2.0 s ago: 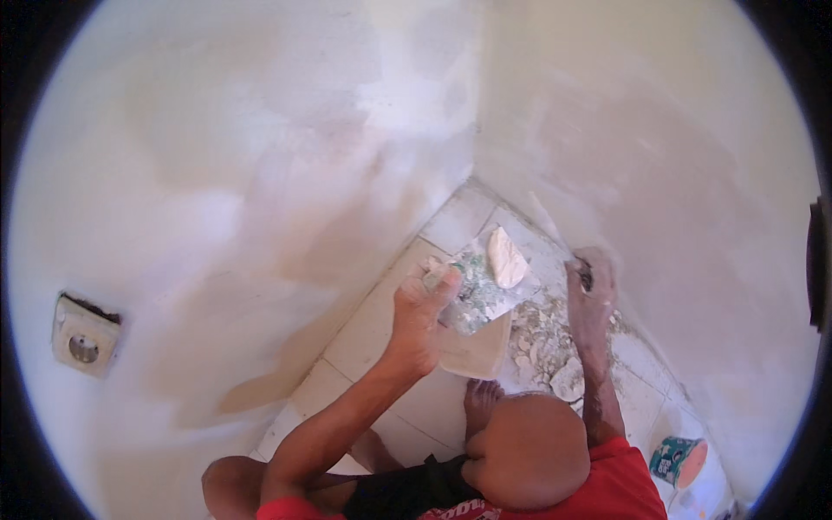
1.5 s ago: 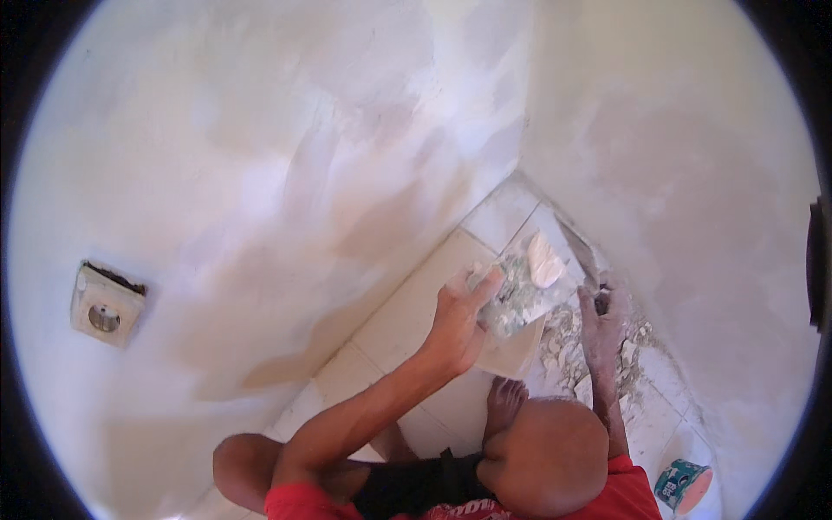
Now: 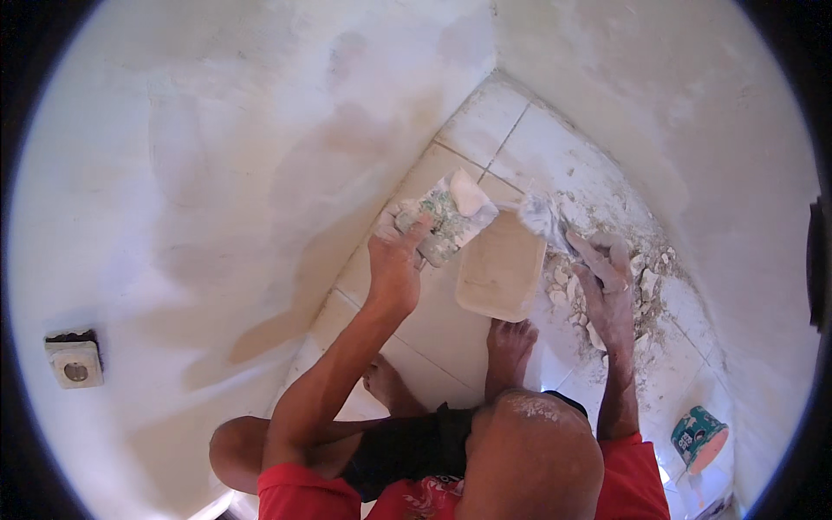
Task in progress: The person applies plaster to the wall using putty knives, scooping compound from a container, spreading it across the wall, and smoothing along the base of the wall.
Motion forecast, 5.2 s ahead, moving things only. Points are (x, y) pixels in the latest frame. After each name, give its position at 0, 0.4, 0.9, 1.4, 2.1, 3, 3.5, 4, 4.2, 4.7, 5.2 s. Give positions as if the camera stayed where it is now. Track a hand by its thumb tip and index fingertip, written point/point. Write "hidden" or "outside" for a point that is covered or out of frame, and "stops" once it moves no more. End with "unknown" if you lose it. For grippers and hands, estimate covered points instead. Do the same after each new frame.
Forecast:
flat rectangular scraper blade with green marks: (446, 217) (454, 223) (438, 212) (427, 191) (295, 348) (245, 374) (250, 390) (252, 391) (251, 390) (263, 387) (261, 393)
wide putty knife with dark handle: (562, 234) (569, 218) (566, 229) (558, 258) (566, 100) (402, 189) (383, 178) (390, 214) (393, 178) (366, 250) (336, 209)
left hand: (428, 216)/(422, 204) (443, 213)/(434, 196) (418, 204)/(412, 192) (389, 196)/(386, 170) (253, 361)/(268, 319) (222, 380)/(232, 341) (228, 398)/(232, 350) (233, 397)/(235, 349) (233, 391)/(234, 351) (247, 388)/(239, 355) (247, 391)/(240, 360)
right hand: (585, 262)/(578, 236) (605, 247)/(577, 214) (594, 259)/(580, 232) (571, 279)/(560, 270) (606, 104)/(562, 108) (400, 196)/(394, 208) (374, 182)/(391, 158) (378, 198)/(390, 183) (388, 172)/(386, 167) (352, 230)/(362, 203) (323, 225)/(348, 189)

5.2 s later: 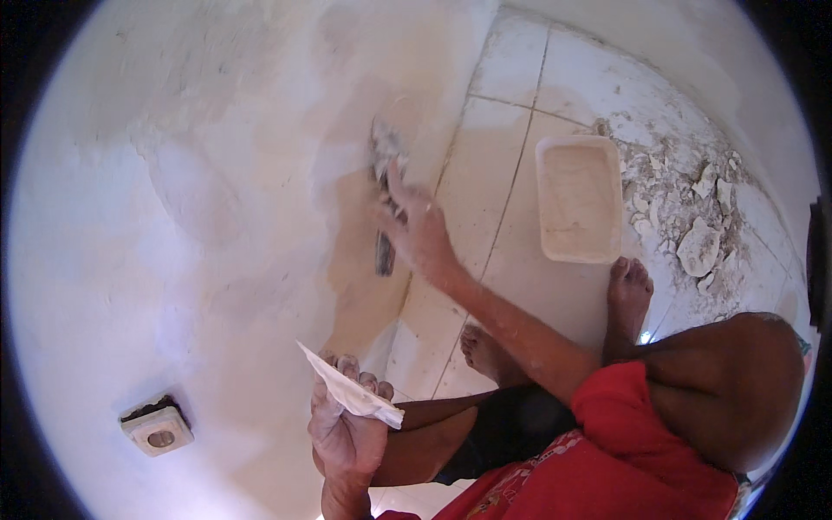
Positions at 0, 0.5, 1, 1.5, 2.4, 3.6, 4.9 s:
flat rectangular scraper blade with green marks: (351, 390) (351, 396) (350, 398) (339, 394) (333, 397) (336, 403) (334, 313)
wide putty knife with dark handle: (387, 188) (423, 145) (435, 154) (392, 229) (390, 207) (417, 204) (441, 210)
left hand: (336, 391)/(324, 362) (334, 402)/(322, 368) (326, 403)/(325, 363) (319, 403)/(314, 356) (313, 407)/(308, 366) (313, 408)/(312, 372) (313, 341)/(303, 315)
right hand: (379, 207)/(393, 166) (414, 142)/(410, 137) (427, 159)/(431, 146) (379, 248)/(387, 201) (382, 213)/(387, 191) (414, 217)/(423, 179) (449, 220)/(444, 227)

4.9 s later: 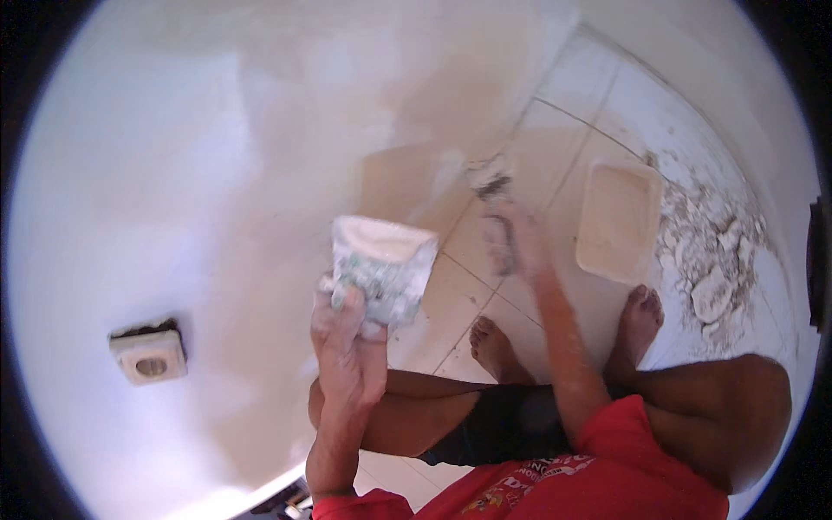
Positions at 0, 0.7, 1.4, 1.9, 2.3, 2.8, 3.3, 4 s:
flat rectangular scraper blade with green marks: (381, 269) (384, 225) (394, 227) (396, 253) (381, 255) (379, 276) (348, 289) (302, 348)
wide putty knife with dark handle: (494, 198) (502, 248) (553, 238) (492, 211) (609, 139) (461, 128) (606, 41) (414, 106)
left hand: (354, 292)/(346, 264) (360, 258)/(334, 263) (367, 276)/(364, 279) (367, 261)/(364, 236) (335, 276)/(326, 246) (342, 275)/(343, 247) (330, 314)/(307, 284) (266, 383)/(261, 336)
right hand: (500, 209)/(492, 215) (559, 252)/(523, 268) (594, 260)/(549, 274) (534, 228)/(500, 191) (646, 181)/(605, 116) (664, 89)/(398, 121) (628, 92)/(568, 41) (415, 133)/(402, 66)

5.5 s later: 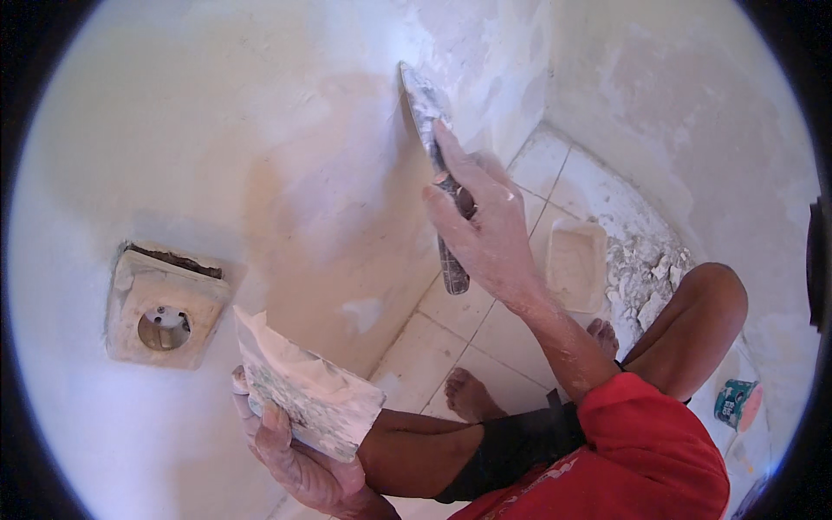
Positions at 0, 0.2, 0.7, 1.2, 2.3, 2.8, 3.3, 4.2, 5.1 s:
flat rectangular scraper blade with green marks: (307, 385) (306, 386) (299, 389) (307, 381) (302, 388) (296, 381) (310, 371) (312, 369) (349, 334)
wide putty knife with dark handle: (438, 169) (416, 253) (431, 222) (442, 254) (403, 186) (444, 131) (458, 118) (414, 124) (592, 128)
left hand: (261, 419)/(247, 364) (261, 422)/(248, 369) (252, 423)/(242, 372) (258, 410)/(246, 365) (263, 413)/(248, 362) (260, 408)/(247, 362) (270, 401)/(255, 349) (274, 398)/(254, 345) (305, 360)/(288, 325)
right hand: (439, 193)/(443, 131) (430, 266)/(423, 204) (440, 246)/(434, 189) (457, 267)/(445, 219) (399, 221)/(419, 160) (437, 124)/(434, 117) (440, 154)/(462, 99) (412, 137)/(425, 113) (587, 156)/(573, 109)

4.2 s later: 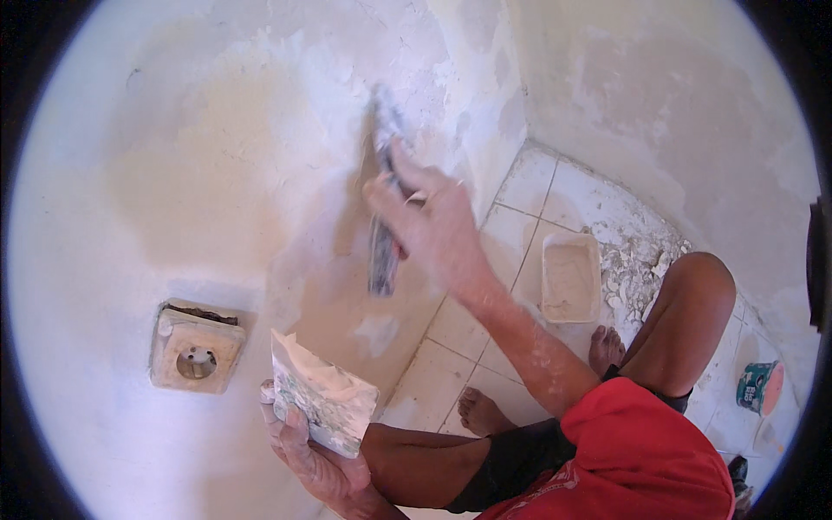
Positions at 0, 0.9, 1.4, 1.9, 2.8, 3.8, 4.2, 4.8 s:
flat rectangular scraper blade with green marks: (321, 394) (345, 362) (387, 321) (414, 279) (347, 325) (337, 295) (397, 277) (394, 311)
wide putty knife with dark handle: (386, 175) (540, 152) (584, 90) (477, 19) (413, 44) (464, 212) (484, 218) (418, 136)
left hand: (289, 418)/(272, 376) (310, 384)/(296, 357) (349, 342)/(336, 312) (384, 302)/(361, 288) (316, 350)/(299, 346) (335, 325)/(315, 302) (386, 349)/(381, 325) (390, 357)/(383, 335)
right hand: (382, 189)/(396, 162) (534, 182)/(525, 135) (610, 106)/(601, 71) (505, 19)/(492, 8) (433, 39)/(433, 29) (517, 192)/(510, 173) (539, 189)/(543, 178) (460, 130)/(452, 108)

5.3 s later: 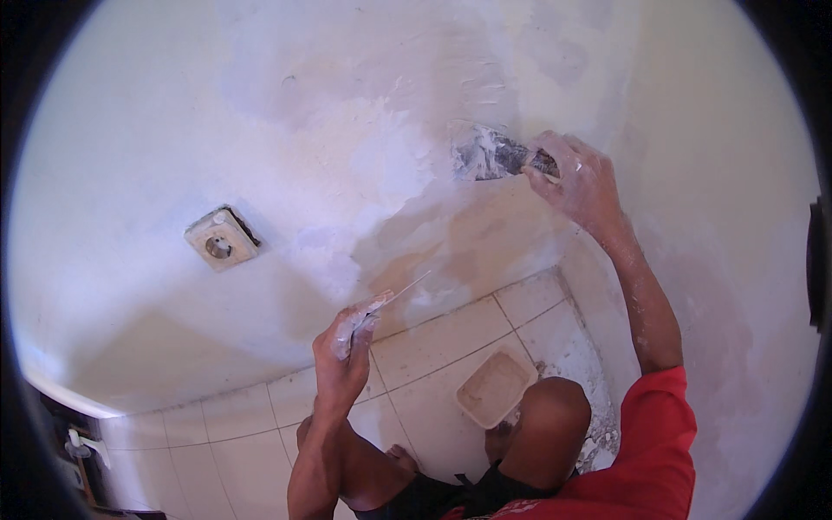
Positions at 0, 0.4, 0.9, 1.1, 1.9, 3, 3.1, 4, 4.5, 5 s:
flat rectangular scraper blade with green marks: (394, 296) (384, 294) (391, 290) (392, 295) (397, 298) (400, 293) (398, 284) (387, 291) (391, 286) (367, 289)
wide putty knife with dark handle: (504, 156) (529, 135) (569, 158) (479, 171) (576, 109) (471, 280) (477, 269) (541, 91) (556, 211) (522, 174)
left hand: (369, 322)/(376, 302) (361, 314)/(367, 296) (368, 313)/(374, 295) (376, 312)/(381, 295) (379, 314)/(383, 298) (376, 310)/(368, 300) (378, 312)/(370, 302) (368, 305)/(365, 295) (364, 288)/(366, 286) (336, 290)/(336, 281)
right hand: (536, 168)/(541, 149) (548, 144)/(554, 127) (584, 175)/(596, 160) (510, 184)/(517, 163) (601, 123)/(607, 107) (536, 272)/(534, 258) (526, 274)/(525, 264) (567, 100)/(572, 84) (576, 229)/(579, 205) (543, 193)/(556, 174)

